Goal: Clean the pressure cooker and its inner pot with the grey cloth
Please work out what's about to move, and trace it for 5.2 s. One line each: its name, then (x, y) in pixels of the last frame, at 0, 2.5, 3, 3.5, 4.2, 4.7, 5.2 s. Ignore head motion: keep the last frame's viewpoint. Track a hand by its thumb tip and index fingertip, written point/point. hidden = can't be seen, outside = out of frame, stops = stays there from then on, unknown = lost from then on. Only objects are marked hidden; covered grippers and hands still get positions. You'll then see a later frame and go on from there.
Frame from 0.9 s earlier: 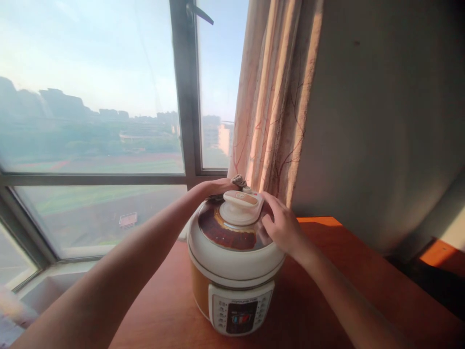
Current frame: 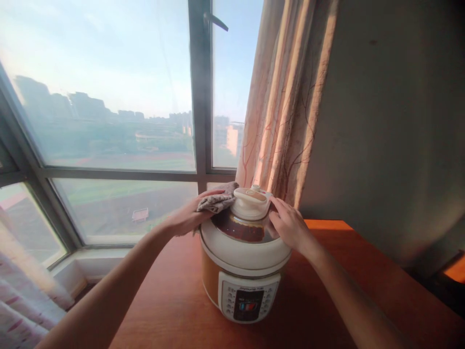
grey cloth: (217, 201) (273, 183) hidden hidden (212, 225) (216, 193) hidden
left hand: (221, 210)/(229, 193) (272, 196)/(268, 195) unknown
right hand: (273, 211)/(265, 200) (274, 209)/(275, 197) (275, 209)/(275, 196) stops

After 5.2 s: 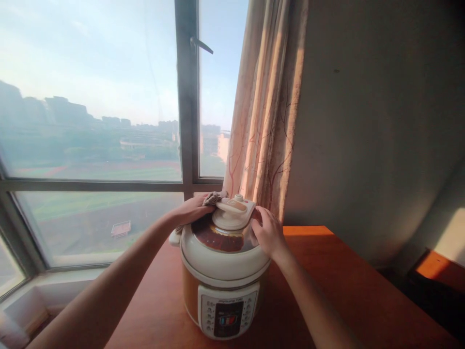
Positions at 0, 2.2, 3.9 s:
grey cloth: hidden (178, 237) (241, 273)
right hand: (256, 219)/(254, 207) (256, 211)/(250, 215) (209, 311)/(237, 258)

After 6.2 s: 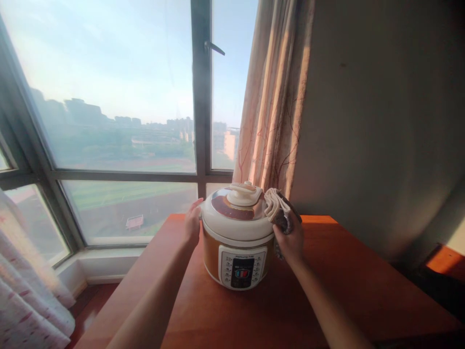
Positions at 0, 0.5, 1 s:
grey cloth: (278, 210) (287, 206) (287, 231)
right hand: (275, 221)/(278, 204) (281, 199)/(278, 205) (286, 227)/(282, 225)

